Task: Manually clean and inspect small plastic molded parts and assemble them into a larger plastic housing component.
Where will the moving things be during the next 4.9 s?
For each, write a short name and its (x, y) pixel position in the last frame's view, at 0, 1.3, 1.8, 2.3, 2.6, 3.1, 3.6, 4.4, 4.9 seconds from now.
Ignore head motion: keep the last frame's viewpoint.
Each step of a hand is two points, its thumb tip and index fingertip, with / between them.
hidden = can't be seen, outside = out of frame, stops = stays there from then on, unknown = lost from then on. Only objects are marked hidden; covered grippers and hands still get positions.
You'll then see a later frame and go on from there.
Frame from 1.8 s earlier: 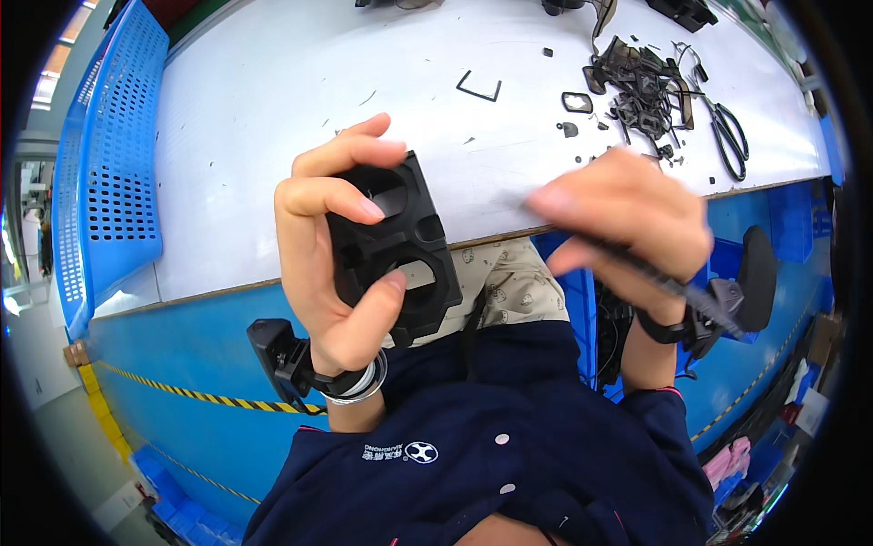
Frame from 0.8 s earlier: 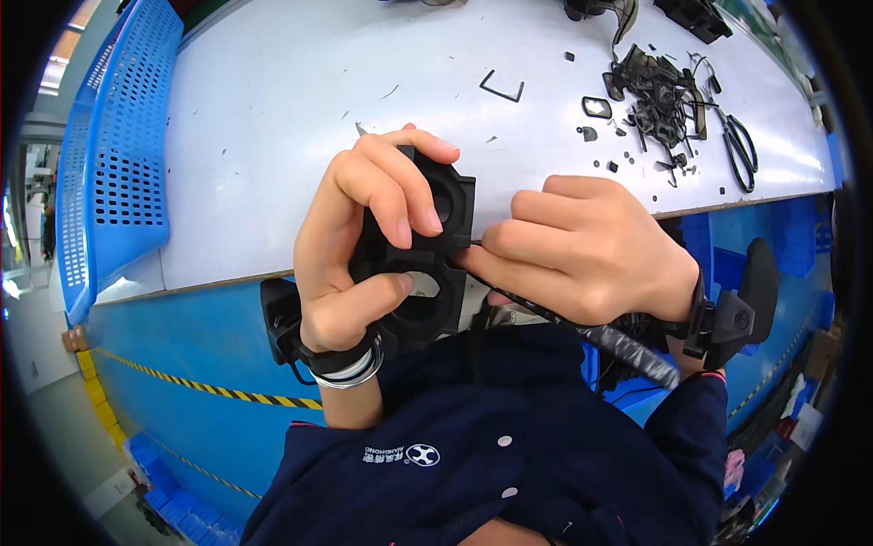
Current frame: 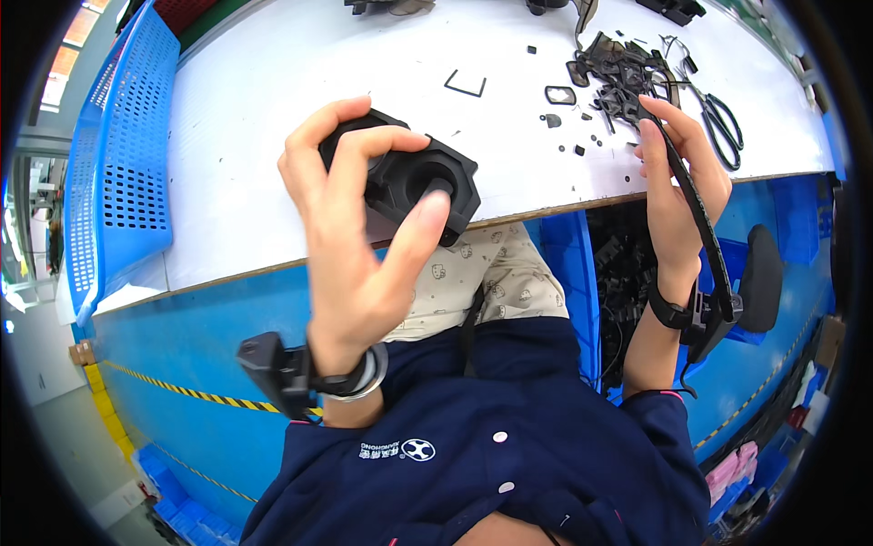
black two-hole molded housing: (402, 175) (432, 177) (431, 173) (427, 167) (424, 164) (426, 164) (468, 163) (459, 193) (472, 194)
black tape-wrapped trimming knife: (693, 202) (631, 273) (570, 296) (666, 242) (584, 270) (586, 275) (646, 268) (634, 243) (653, 250)
left hand: (448, 211)/(414, 140) (428, 225)/(450, 134) (433, 217)/(458, 128) unknown
right hand: (644, 123)/(648, 96) (552, 245)/(548, 212) (524, 240)/(519, 197) (588, 179)/(605, 124) (516, 230)/(510, 197) (523, 205)/(520, 186) (594, 174)/(581, 146) (566, 260)/(559, 180) (552, 232)/(554, 176)

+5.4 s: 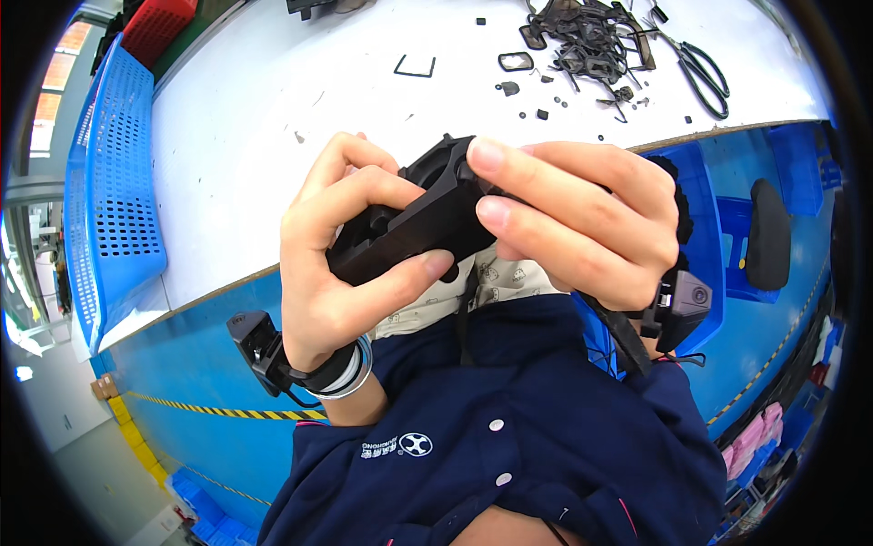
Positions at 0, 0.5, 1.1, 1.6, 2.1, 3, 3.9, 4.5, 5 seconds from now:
black two-hole molded housing: (416, 218) (372, 254) (448, 260) (415, 225) (426, 219) (418, 175) (412, 226) (430, 250) (450, 266)
black tape-wrapped trimming knife: (593, 303) (814, 168) (605, 165) (661, 206) (628, 189) (660, 178) (625, 326) (612, 335) (638, 362)
left hand: (436, 264)/(421, 208) (377, 301)/(368, 245) (416, 323)/(456, 265) (443, 276)/(419, 237) (447, 261)/(422, 228) (425, 231)/(385, 125) (331, 365)/(411, 148) (477, 403)/(419, 201) (471, 460)/(440, 233)
right hand: (503, 215)/(504, 188) (793, 107)/(773, 62) (529, 266)/(523, 254) (560, 199)/(541, 229) (540, 188)/(526, 232) (560, 153)/(550, 162) (554, 384)/(539, 297) (539, 367)/(530, 284) (554, 357)/(546, 303)

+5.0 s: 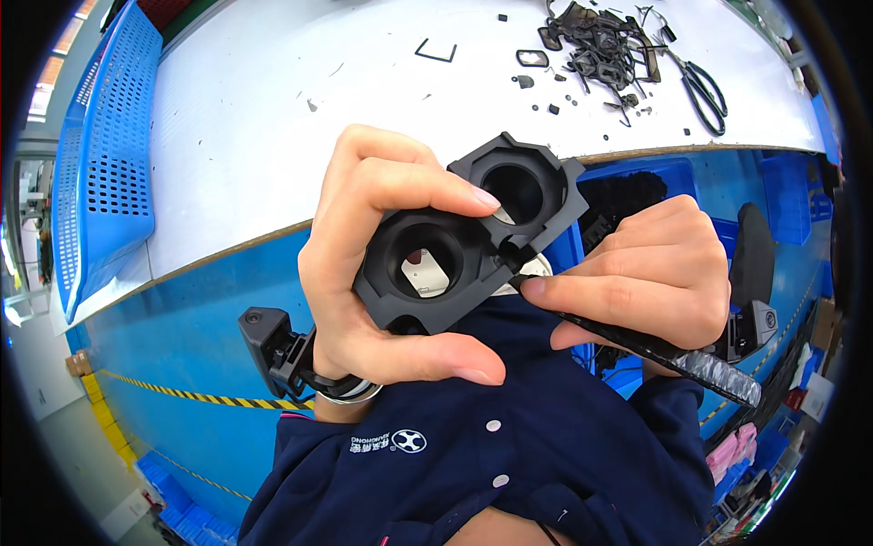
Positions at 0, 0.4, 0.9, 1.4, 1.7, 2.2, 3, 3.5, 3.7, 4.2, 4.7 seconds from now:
black two-hole molded housing: (471, 232) (479, 237) (476, 204) (498, 230) (500, 251) (522, 254) (499, 265) (454, 202) (337, 162) (396, 182) (423, 186)
black tape-wrapped trimming knife: (641, 344) (642, 353) (574, 337) (703, 217) (639, 248) (657, 260) (637, 262) (634, 224) (676, 207) (563, 316) (574, 301)
left hand: (481, 438)/(460, 202) (503, 389)/(464, 203) (445, 212)/(403, 136) (495, 320)/(395, 180) (498, 371)/(393, 118) (451, 356)/(463, 72) (332, 396)/(582, 82) (225, 296)/(443, 1) (182, 200)/outside (284, 146)/(332, 71) (327, 135)/(394, 90)
right hand: (558, 339)/(554, 283) (541, 336)/(539, 277) (528, 285)/(530, 222) (656, 206)/(679, 174) (562, 239)/(614, 237) (592, 286)/(636, 243) (543, 227)/(606, 215) (560, 114)/(581, 136) (755, 218)/(626, 62) (564, 437)/(509, 265) (546, 411)/(502, 252)

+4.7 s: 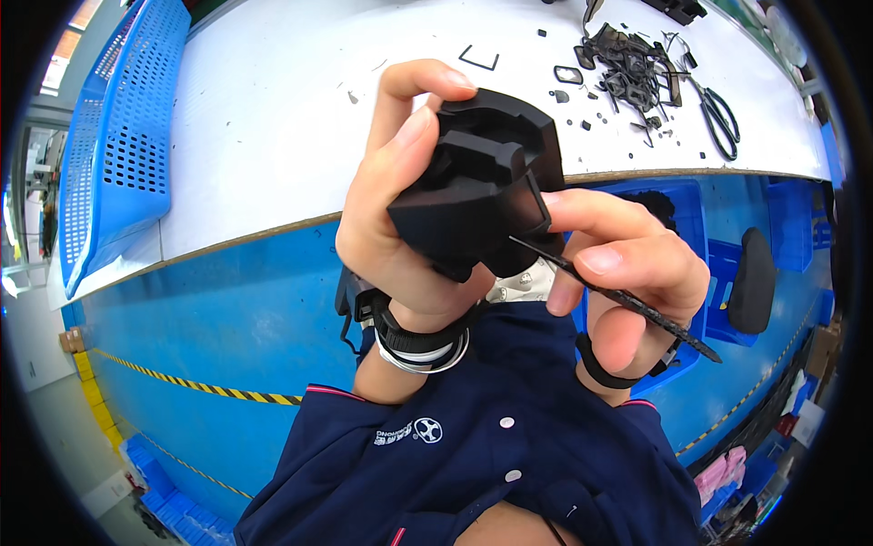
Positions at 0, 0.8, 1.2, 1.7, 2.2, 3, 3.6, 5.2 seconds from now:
black two-hole molded housing: (477, 184) (518, 204) (530, 200) (525, 196) (503, 195) (491, 195) (474, 198) (523, 207)
black tape-wrapped trimming knife: (617, 296) (668, 285) (666, 308) (672, 292) (674, 290) (670, 258) (699, 156) (622, 307)
left hand: (388, 124)/(457, 90) (465, 126)/(511, 107) (475, 149)/(501, 108) (460, 144)/(492, 102) (424, 159)/(463, 109) (372, 173)/(432, 122) (387, 111)/(459, 98) (478, 128)/(536, 127)
right hand: (588, 398)/(553, 250) (643, 389)/(637, 224) (651, 415)/(642, 251) (640, 398)/(646, 248) (626, 357)/(630, 225) (622, 199)/(613, 147) (639, 84)/(647, 57) (574, 334)/(575, 236)

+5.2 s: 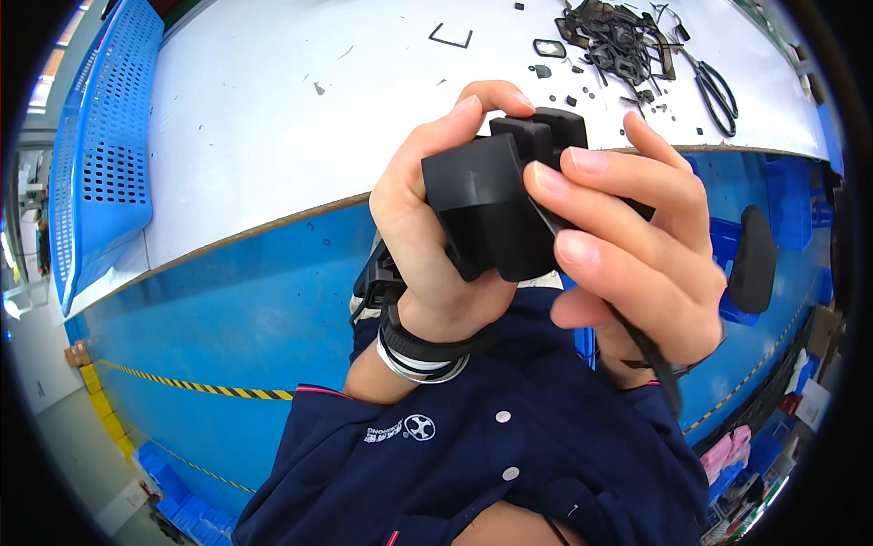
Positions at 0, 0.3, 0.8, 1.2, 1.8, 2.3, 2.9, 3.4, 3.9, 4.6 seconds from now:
black two-hole molded housing: (502, 194) (496, 181) (484, 194) (487, 202) (476, 189) (485, 206) (466, 241) (456, 232) (465, 243) (548, 174)
black tape-wrapped trimming knife: (614, 311) (635, 287) (729, 184) (618, 343) (595, 345) (754, 273) (589, 109) (679, 358) (664, 362) (684, 266)
left hand: (446, 110)/(512, 105) (421, 105)/(480, 89) (391, 98)/(475, 86) (429, 116)/(498, 104) (424, 114)/(489, 95) (403, 176)/(464, 111) (357, 256)/(438, 169) (388, 278)/(444, 164) (480, 340)/(458, 172) (597, 283)/(542, 33)
right hand: (557, 342)/(557, 229) (611, 203)/(603, 126) (693, 130)/(689, 70) (580, 412)/(563, 278) (527, 364)/(537, 227) (756, 200)/(709, 170) (585, 151)/(594, 117) (584, 296)/(586, 232) (496, 327)/(542, 306) (560, 241)/(564, 175)

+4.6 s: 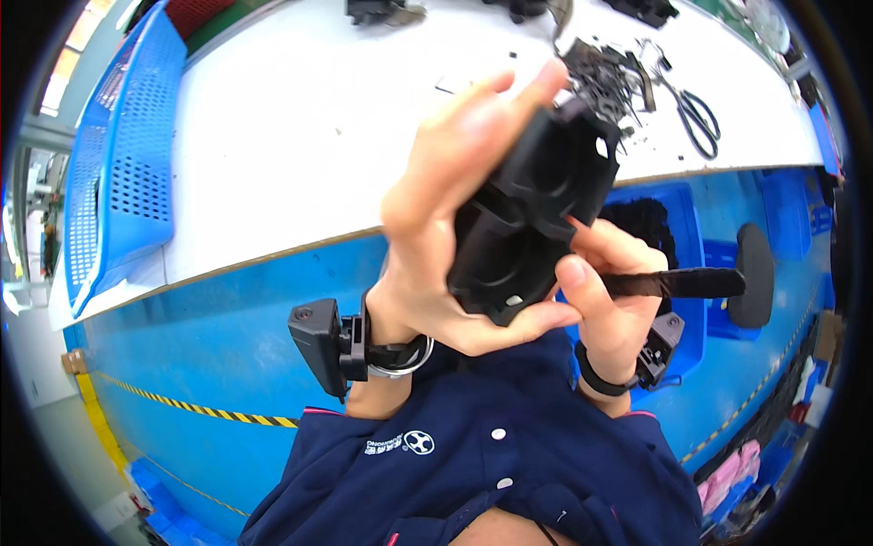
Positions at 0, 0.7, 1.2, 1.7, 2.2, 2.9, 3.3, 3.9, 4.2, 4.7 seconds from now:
black two-hole molded housing: (532, 212) (53, 157) (98, 159) (98, 159) (98, 159) (98, 159) (98, 159) (98, 159) (98, 159) hidden
black tape-wrapped trimming knife: (655, 284) (649, 235) (657, 233) (666, 257) (651, 240) (658, 233) (669, 249) (685, 244) (676, 236) (641, 285)
long strip of joined black housings: hidden outside outside outside (372, 1) (339, 47) (326, 60) stops
black two-hole molded housing: hidden hidden hidden hidden hidden (514, 33) (533, 36) (437, 89) (479, 156) (460, 200)
right hand: (545, 267)/(548, 212) (658, 178)/(612, 237) (718, 224)/(618, 212) (630, 249)/(622, 218) (618, 231)/(604, 204) (629, 216)/(615, 180) (630, 228)/(629, 197) (668, 247)/(659, 194) (671, 262)/(645, 183) (587, 306)/(584, 248)

